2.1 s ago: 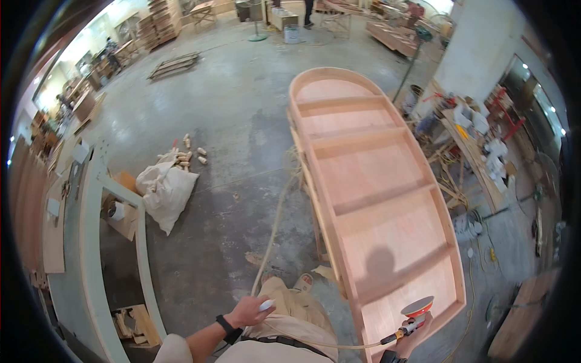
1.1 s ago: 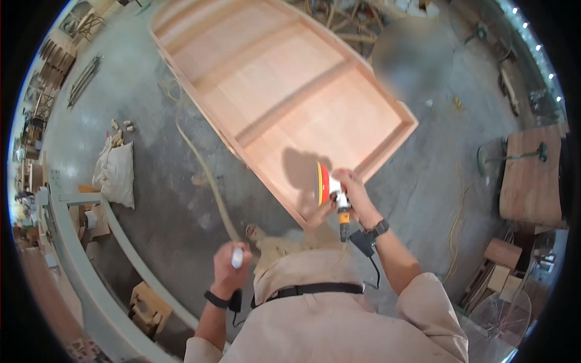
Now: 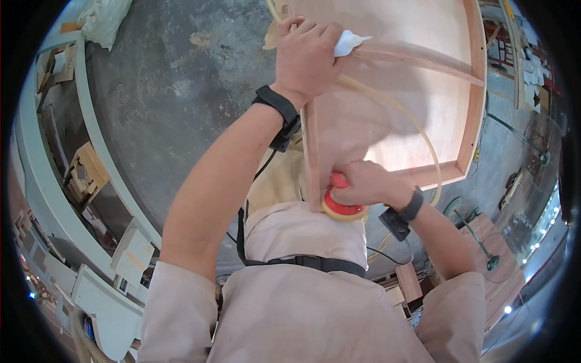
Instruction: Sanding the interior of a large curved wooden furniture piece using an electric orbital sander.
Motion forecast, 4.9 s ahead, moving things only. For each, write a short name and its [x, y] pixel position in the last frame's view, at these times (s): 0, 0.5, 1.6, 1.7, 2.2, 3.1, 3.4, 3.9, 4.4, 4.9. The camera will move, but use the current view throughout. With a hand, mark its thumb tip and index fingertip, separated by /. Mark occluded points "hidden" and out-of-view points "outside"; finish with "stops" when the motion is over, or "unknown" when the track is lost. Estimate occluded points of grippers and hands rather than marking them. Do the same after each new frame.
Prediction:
red and yellow orbital sander with air hose: [343, 198] [346, 196] [336, 179] [330, 179] [344, 179] [323, 140] [370, 140] [430, 118] stops
small white glue bottle: [348, 43] [347, 40] [353, 48] [343, 44] [345, 51] [335, 48] [329, 45] [337, 85] [411, 127] [478, 165]
left hand: [352, 45]/[339, 38] [348, 41]/[336, 38] [333, 40]/[320, 35] [322, 45]/[315, 39] [347, 65]/[341, 50] [330, 63]/[325, 48] [329, 51]/[317, 43] [311, 57]/[300, 56] [363, 75]/[352, 76] [452, 156]/[453, 148]
right hand: [340, 192]/[342, 178] [341, 191]/[341, 178] [348, 170]/[350, 157] [338, 167]/[336, 156] [348, 156]/[348, 161] [334, 125]/[331, 131] [368, 147]/[382, 131] [370, 226]/[368, 206] [460, 190]/[459, 177] [464, 175]/[463, 167]

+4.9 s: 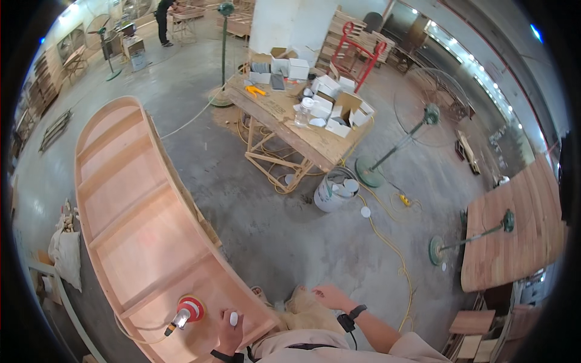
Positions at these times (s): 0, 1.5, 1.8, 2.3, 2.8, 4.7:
small white glue bottle: [233, 319] [329, 130] [331, 131] [331, 131] [331, 131] hidden
folded piece of sandpaper: hidden [366, 180] [360, 163] [357, 150] [363, 170] [271, 309]
left hand: [241, 317]/[235, 312] [322, 145]/[320, 142] [322, 145]/[319, 140] [357, 156]/[353, 154] [367, 175]/[358, 178] [268, 325]/[262, 324]
right hand: [315, 297]/[313, 290] [371, 182]/[370, 182] [365, 166]/[364, 164] [362, 156]/[360, 156] [367, 168]/[361, 166] [271, 304]/[265, 304]

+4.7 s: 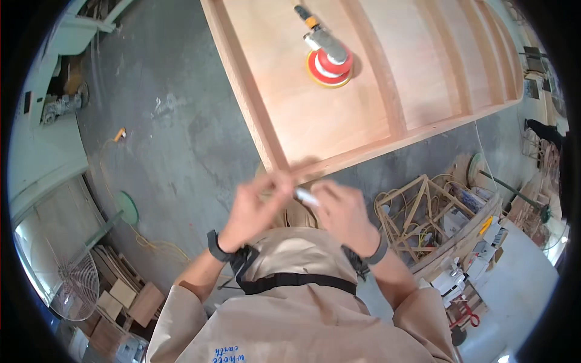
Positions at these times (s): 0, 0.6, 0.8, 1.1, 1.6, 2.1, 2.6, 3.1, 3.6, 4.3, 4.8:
folded piece of sandpaper: [306, 197] [285, 221] [277, 229] [290, 98] [228, 2] hidden hidden hidden hidden hidden hidden
left hand: [284, 188]/[284, 175] [232, 64]/[228, 63] [239, 67]/[229, 63] [237, 73]/[228, 62] [201, 26]/[199, 19] outside [268, 4]/[274, 8] [264, 22]/[276, 23] [272, 14]/[284, 17] [270, 16]/[284, 19] [261, 26]/[275, 26]
right hand: [314, 201]/[317, 192] [291, 173]/[292, 168] [286, 218]/[290, 211] [280, 100]/[288, 91] [220, 1]/[228, 9] [206, 3]/[209, 6] [229, 7]/[227, 14] [226, 8]/[225, 16] [223, 2]/[230, 12] outside [221, 8]/[223, 16]

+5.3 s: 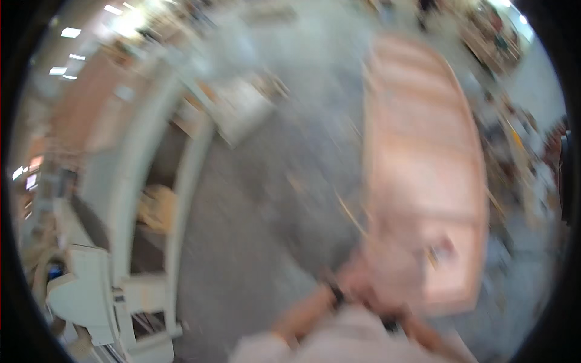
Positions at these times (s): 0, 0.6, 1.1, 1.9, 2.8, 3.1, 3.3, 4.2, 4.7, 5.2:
red and yellow orbital sander with air hose: [439, 250] [439, 250] [439, 250] [439, 250] [439, 250] [439, 250] [439, 250] [445, 258] [434, 261] [451, 281]
folded piece of sandpaper: hidden [369, 310] [377, 312] [376, 316] [424, 319] [438, 325] [518, 268] hidden hidden hidden
left hand: [388, 306]/[384, 292] [373, 266]/[362, 254] [375, 263]/[363, 251] [378, 261]/[365, 249] [354, 258]/[356, 252] [351, 255]/[351, 253] [348, 254]/[341, 253] [406, 290]/[406, 285] [393, 301]/[396, 294] [363, 294]/[359, 275]
right hand: [365, 306]/[364, 303] [367, 310]/[365, 310] [375, 310]/[373, 309] [373, 312]/[371, 313] [423, 320]/[424, 317] [438, 326]/[438, 324] [512, 282]/[509, 279] [447, 255]/[446, 254] [435, 262]/[447, 253] [449, 284]/[458, 281]

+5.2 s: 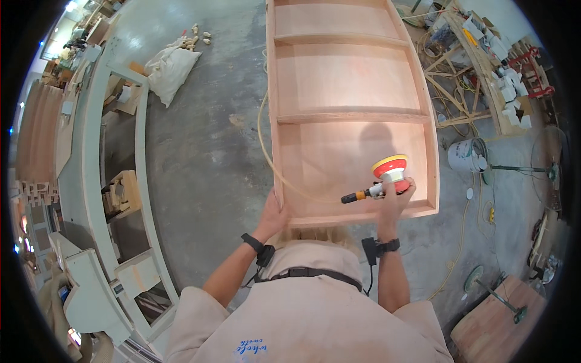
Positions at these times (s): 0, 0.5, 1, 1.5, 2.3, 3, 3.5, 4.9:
red and yellow orbital sander with air hose: [389, 177] [333, 155] [290, 188] [260, 71] [273, 95] [272, 173] [274, 67] [273, 62]
left hand: [289, 205]/[280, 185] [250, 193]/[243, 173] [205, 171]/[207, 168] [174, 139]/[176, 141] [84, 14]/[97, 1] outside [263, 17]/[276, 10] [269, 20]/[277, 17]
right hand: [388, 181]/[403, 176] [338, 155]/[350, 150] [292, 188]/[310, 188] [257, 77]/[272, 65] [276, 103]/[297, 88] [279, 170]/[290, 185] [277, 66]/[290, 70] [260, 60]/[269, 64]

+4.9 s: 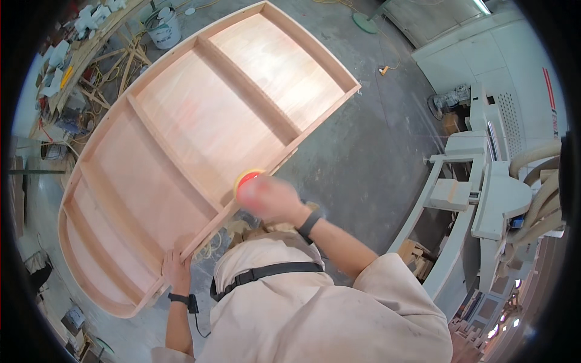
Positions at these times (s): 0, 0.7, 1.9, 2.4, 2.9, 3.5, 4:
red and yellow orbital sander with air hose: [251, 186] [318, 117] [182, 251] [302, 152] [146, 188] [263, 164] [271, 153]
left hand: [190, 256]/[180, 252] [98, 244]/[122, 236] [109, 308]/[119, 314] [130, 301]/[134, 305] [134, 243]/[137, 237] [209, 243]/[195, 239] [198, 257]/[181, 250]
right hand: [255, 204]/[254, 189] [318, 120]/[322, 105] [191, 255]/[176, 246] [295, 148]/[301, 135] [140, 185]/[145, 158] [254, 163]/[252, 151] [256, 154]/[257, 142]

